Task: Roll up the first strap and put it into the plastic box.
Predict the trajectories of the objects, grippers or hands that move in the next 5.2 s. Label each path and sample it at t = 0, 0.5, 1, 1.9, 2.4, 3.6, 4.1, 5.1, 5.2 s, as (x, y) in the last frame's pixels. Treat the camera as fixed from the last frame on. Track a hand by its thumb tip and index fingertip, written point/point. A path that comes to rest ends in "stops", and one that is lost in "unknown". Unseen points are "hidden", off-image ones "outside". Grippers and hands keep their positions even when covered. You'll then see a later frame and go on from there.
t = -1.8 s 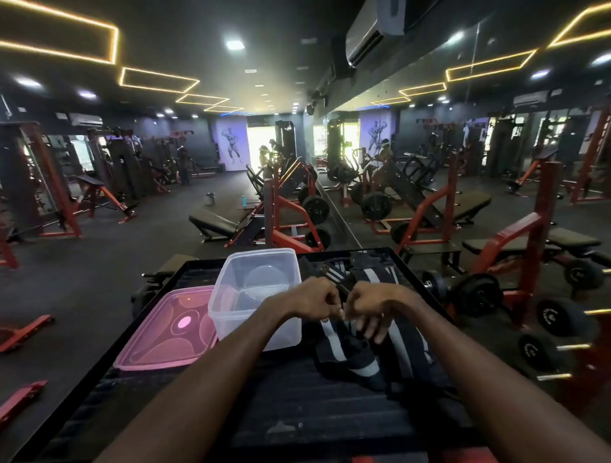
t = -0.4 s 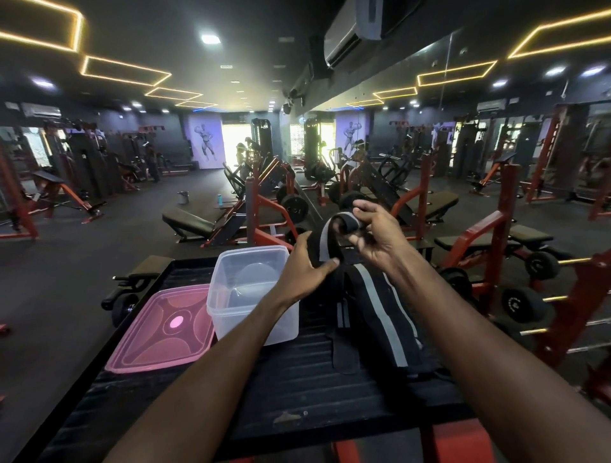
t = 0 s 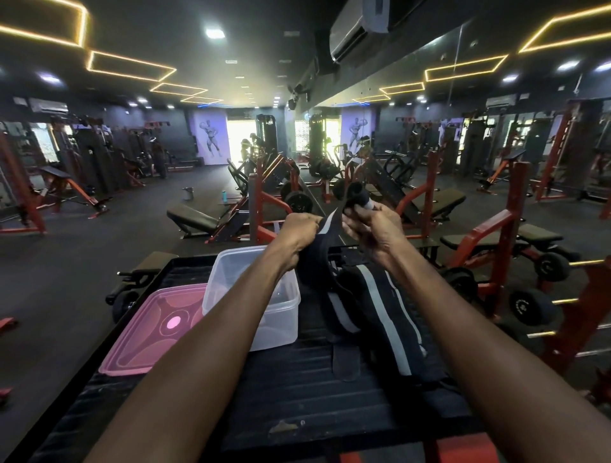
black strap with grey stripe: (327, 267) (319, 310) (315, 314) (332, 332) (329, 340) stops
left hand: (316, 232)/(331, 228) (318, 246)/(324, 253) (339, 253)/(344, 262) (327, 265)/(330, 271) (331, 273)/(332, 272) (328, 277)/(331, 271) (329, 272)/(332, 269) stops
right hand: (353, 214)/(352, 204) (340, 238)/(343, 237) (357, 242)/(352, 231) (337, 270)/(334, 269) (340, 272)/(337, 271) (346, 274)/(343, 271) (345, 273)/(341, 273) (345, 263)/(343, 272) (342, 265)/(341, 274)

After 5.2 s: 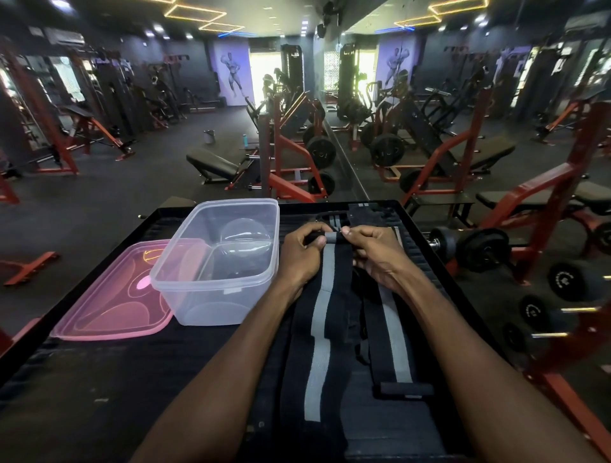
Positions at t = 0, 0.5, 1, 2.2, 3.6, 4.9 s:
black strap with grey stripe: (319, 323) (320, 323) (325, 319) (322, 317) (328, 311) (334, 304)
left hand: (323, 241)/(332, 232) (321, 236)/(327, 232) (321, 231)/(328, 228) (320, 232)/(329, 230) (330, 226)/(331, 244) (335, 235)/(333, 246)
right hand: (341, 229)/(337, 239) (345, 230)/(339, 233) (346, 229)/(340, 226) (341, 235)/(333, 234) (340, 250)/(337, 239) (343, 243)/(344, 242)

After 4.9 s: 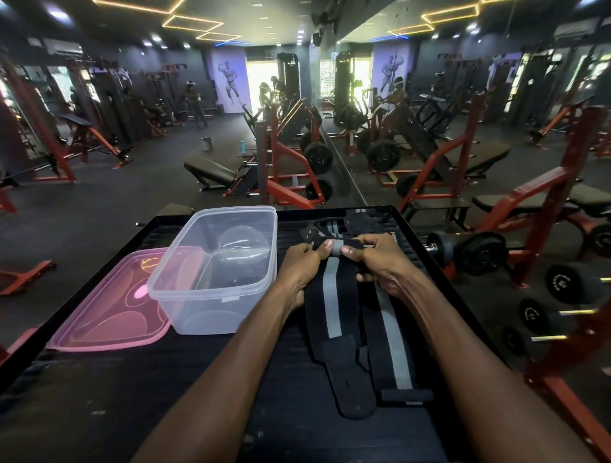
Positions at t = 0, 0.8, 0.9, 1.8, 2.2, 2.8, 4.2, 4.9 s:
black strap with grey stripe: (332, 310) (333, 306) (334, 303) (335, 301) (338, 298) (337, 295) (340, 294) (339, 287)
left hand: (333, 242)/(331, 253) (328, 248)/(329, 242) (331, 248)/(330, 240) (331, 230)/(332, 238) (327, 236)/(330, 236) (331, 237)/(332, 233) (328, 237)/(332, 236) (326, 238)/(333, 239)
right hand: (340, 249)/(341, 248) (341, 254)/(345, 242) (343, 254)/(347, 241) (345, 245)/(345, 236) (339, 247)/(338, 238) stops

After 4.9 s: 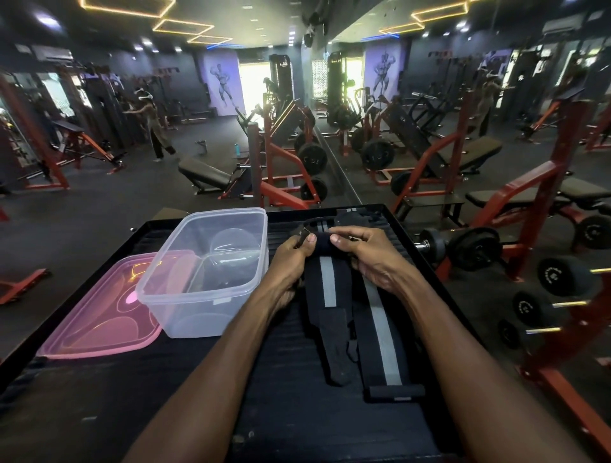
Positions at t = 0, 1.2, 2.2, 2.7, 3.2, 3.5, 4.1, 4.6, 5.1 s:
black strap with grey stripe: (328, 286) (329, 247) (328, 239) (324, 238) (324, 243) (325, 243) (329, 242) (328, 243) (318, 250)
left hand: (314, 237)/(322, 238) (319, 232)/(323, 225) (318, 228)/(320, 222) (312, 232)/(316, 221) (314, 237)/(314, 222) (317, 233)/(318, 232) (324, 241)/(321, 234) (324, 246)/(320, 232) (311, 256)/(309, 238)
right hand: (329, 241)/(327, 235) (338, 243)/(332, 233) (334, 229)/(330, 224) (334, 232)/(334, 222) (329, 233)/(328, 225) (330, 247)/(326, 226) (330, 253)/(331, 229) (328, 252)/(332, 237) (314, 261)/(321, 252)

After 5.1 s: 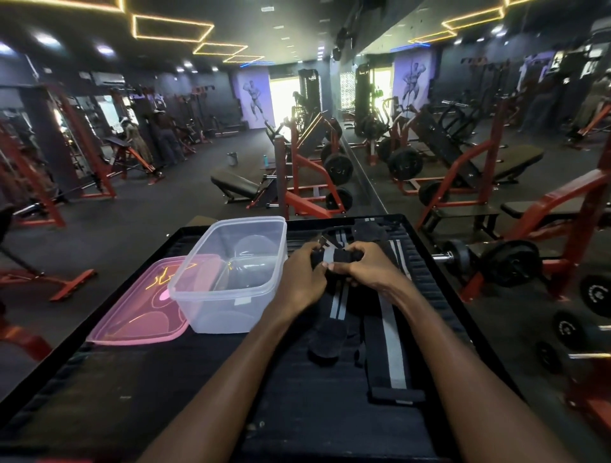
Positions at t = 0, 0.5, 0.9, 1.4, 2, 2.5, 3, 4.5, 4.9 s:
black strap with grey stripe: (331, 258) (311, 292) (287, 315) (243, 326) (249, 337) stops
black strap with grey stripe: (390, 329) (390, 329) (390, 329) (390, 329) (390, 329) (383, 314) (382, 308) (356, 278) (354, 270)
left hand: (324, 263)/(323, 245) (307, 307)/(309, 293) (255, 325)/(262, 326) (213, 311)/(225, 316) (298, 268)/(307, 269) (350, 302)/(355, 309) (372, 312)/(367, 308) (357, 221)/(359, 212) (359, 192)/(355, 205)
right hand: (327, 268)/(335, 259) (306, 293)/(314, 281) (273, 326)/(287, 301) (241, 358)/(254, 317) (308, 297)/(301, 297) (387, 301)/(403, 293) (383, 300)/(401, 291) (393, 300)/(411, 284) (374, 274)/(373, 273)

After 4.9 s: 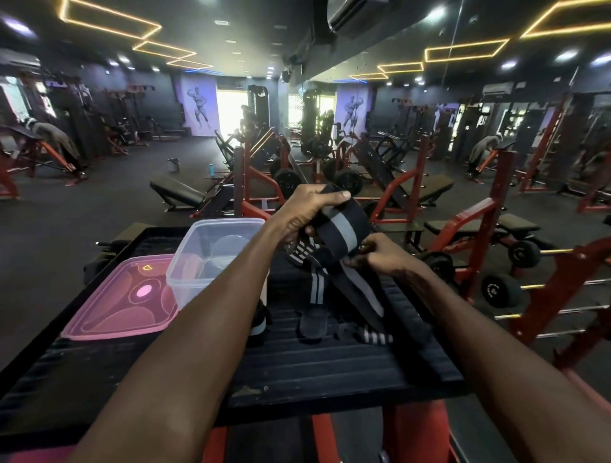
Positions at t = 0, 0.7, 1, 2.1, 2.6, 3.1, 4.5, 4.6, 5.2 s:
black strap with grey stripe: (346, 253) (334, 320) (339, 329) (338, 329) (339, 327) (341, 325) (343, 319) (342, 319) (351, 318)
left hand: (348, 195)/(344, 204) (339, 247)/(337, 244) (340, 260)/(336, 251) (323, 253)/(320, 259) (322, 257)/(323, 252) (321, 255)/(324, 250) (323, 247)/(324, 247) (324, 245)/(323, 252) (328, 244)/(338, 251)
right hand: (351, 263)/(350, 262) (342, 311)/(356, 324) (373, 267)/(366, 275) (331, 261)/(329, 257) (333, 258)/(332, 252) (332, 257)/(329, 251) (328, 253)/(327, 249) (327, 256)/(327, 249) (333, 249)/(330, 247)

